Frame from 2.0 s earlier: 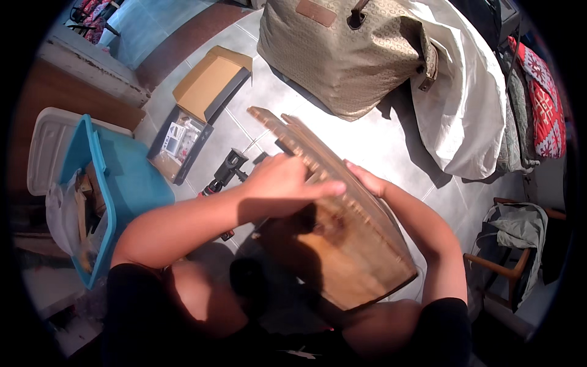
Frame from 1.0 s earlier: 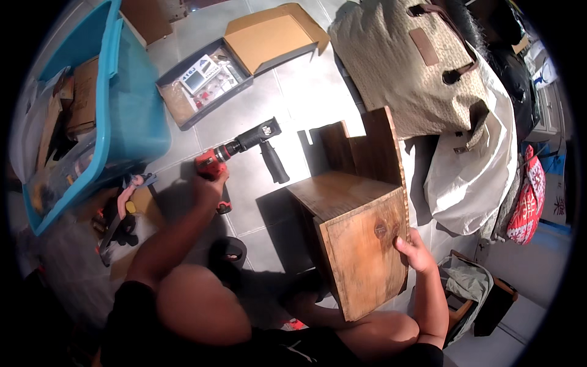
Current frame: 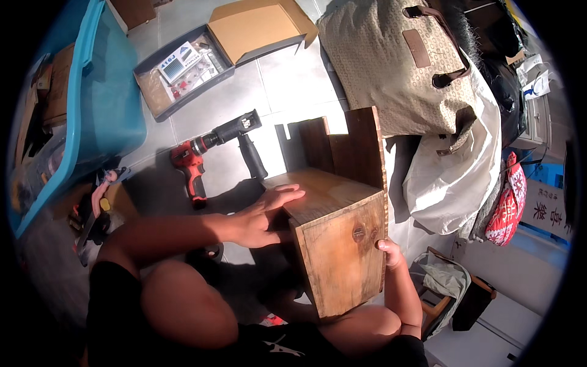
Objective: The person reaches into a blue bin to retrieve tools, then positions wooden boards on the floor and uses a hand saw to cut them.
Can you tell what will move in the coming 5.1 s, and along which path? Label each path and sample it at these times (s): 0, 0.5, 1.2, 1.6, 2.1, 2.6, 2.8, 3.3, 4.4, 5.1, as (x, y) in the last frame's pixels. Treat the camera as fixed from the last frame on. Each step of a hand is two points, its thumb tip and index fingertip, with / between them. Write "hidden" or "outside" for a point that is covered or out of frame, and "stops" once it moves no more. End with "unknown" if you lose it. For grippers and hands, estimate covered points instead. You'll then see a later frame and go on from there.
wooden drawer: (336, 217) (334, 216) (329, 215) (328, 219) (349, 212) (371, 209) (374, 210) (371, 234) (354, 222) (383, 174)
red drill with saw attachment: (207, 144) (205, 146) (207, 141) (196, 137) (181, 121) (152, 117) (128, 133) (120, 105) (152, 60) (287, 234)
left hand: (289, 238)/(303, 192) (206, 172)/(192, 165) (200, 176)/(194, 170) (182, 178)/(177, 163) (174, 190)/(165, 163) (139, 189)/(133, 148) (125, 201)/(119, 159) (121, 191)/(115, 149) (139, 143)/(143, 103) (267, 301)/(268, 272)
right hand: (378, 243)/(358, 225) (379, 245)/(358, 226) (388, 232)/(362, 227) (366, 253)/(380, 210) (310, 279)/(326, 226) (355, 275)/(356, 227) (373, 263)/(365, 238) (369, 280)/(361, 273) (408, 243)/(399, 227) (445, 192)/(449, 191)

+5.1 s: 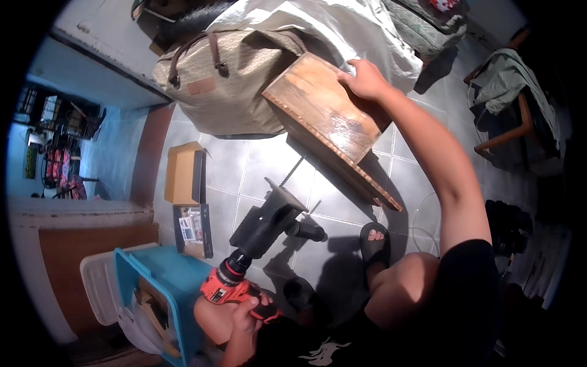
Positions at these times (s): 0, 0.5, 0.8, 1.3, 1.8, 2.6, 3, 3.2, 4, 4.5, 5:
red drill with saw attachment: (240, 261) (286, 241) (291, 241) (290, 239) (289, 239) (292, 239) stops
left hand: (255, 300)/(251, 284) (289, 285)/(288, 273) (293, 285)/(290, 265) (289, 288)/(293, 265) (267, 271)/(294, 261) (296, 289)/(301, 273) (298, 291)/(303, 275) stops
right hand: (340, 74)/(349, 61) (343, 244)/(343, 220) (354, 243)/(354, 228) (353, 239)/(352, 225) (351, 237)/(351, 225) (353, 239)/(354, 225) (355, 241)/(359, 230) (357, 242)/(360, 230) (362, 239)/(362, 226) (360, 237)/(358, 223) (359, 237)/(357, 223)

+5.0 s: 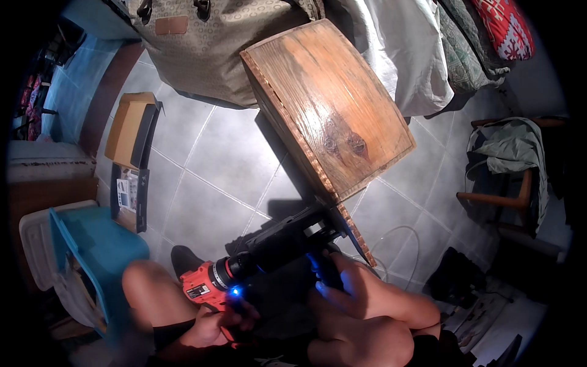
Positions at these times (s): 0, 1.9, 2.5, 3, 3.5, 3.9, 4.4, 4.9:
wooden drawer: (327, 117) (327, 117) (327, 117) (327, 117) (322, 114) (316, 117) (319, 124) (322, 160)
red drill with saw attachment: (240, 266) (253, 259) (252, 270) (217, 277) (166, 270) (149, 264) (113, 229) (108, 215)
left hand: (235, 320)/(246, 305) (247, 315)/(259, 298) (253, 319)/(260, 301) (234, 319)/(233, 302) (189, 316)/(181, 297) (175, 312)/(167, 291) (124, 278)/(113, 255) (118, 267)/(108, 243)
right hand: (321, 289)/(322, 268) (335, 279)/(333, 260) (339, 287)/(332, 262) (296, 281)/(289, 256) (376, 168)/(387, 108) (368, 136)/(389, 90) (363, 78)/(366, 111) (410, 174)/(379, 164)

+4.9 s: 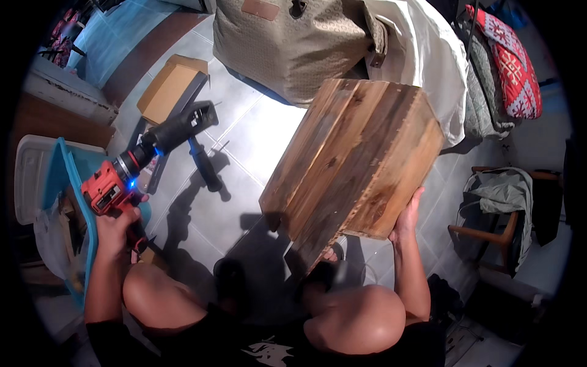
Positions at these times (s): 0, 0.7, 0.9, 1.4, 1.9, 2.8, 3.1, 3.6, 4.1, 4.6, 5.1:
wooden drawer: (353, 165) (311, 171) (296, 171) (294, 180) (258, 191) (250, 200) stops
red drill with saw attachment: (141, 156) (137, 142) (131, 147) (145, 186) (154, 241) (232, 177) (228, 180) (238, 182) (251, 176) (224, 169) (222, 159)
left hand: (134, 213)/(128, 186) (129, 209)/(124, 181) (123, 214)/(116, 187) (132, 251)/(129, 227) (163, 317)/(146, 285) (270, 212)/(256, 209) (264, 217)/(255, 213) (288, 206)/(273, 205) (305, 207)/(285, 196) (248, 216)/(242, 209) (240, 214)/(237, 206)
right hand: (422, 190)/(396, 179) (332, 226)/(312, 221) (299, 248)/(287, 247) (329, 165)/(351, 136) (302, 187)/(328, 164) (268, 179)/(272, 176) (267, 187)/(270, 183) (268, 191)/(269, 191) (282, 182)/(283, 184) (270, 181)/(268, 184) (272, 175)/(267, 182)

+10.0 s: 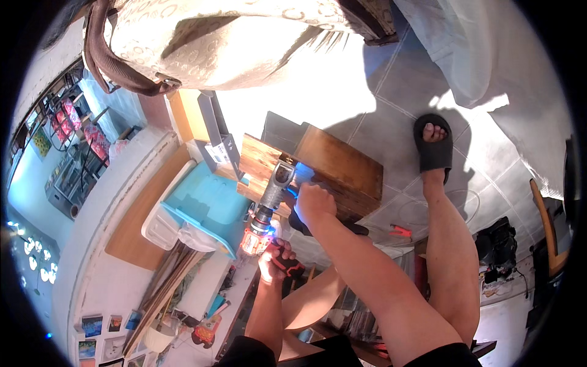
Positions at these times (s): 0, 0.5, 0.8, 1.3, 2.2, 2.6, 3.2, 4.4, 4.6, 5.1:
red drill with saw attachment: (263, 215) (263, 215) (264, 215) (265, 215) (266, 215) (265, 214) (281, 211) (288, 284) (283, 297) (269, 281)
left hand: (275, 252)/(279, 243) (274, 252)/(278, 244) (275, 252)/(279, 244) (276, 252)/(281, 244) (282, 253)/(285, 245) (283, 253)/(285, 245) (304, 251)/(298, 237) (302, 332)/(294, 318) (290, 342)/(282, 332) (292, 311)/(287, 304)
right hand: (306, 193)/(307, 194) (305, 198)/(307, 196) (302, 199)/(307, 196) (303, 198)/(308, 194) (305, 196)/(309, 193) (308, 192)/(309, 192) (310, 189)/(314, 180) (304, 269)/(302, 249) (313, 280)/(317, 260) (370, 226)/(378, 217)

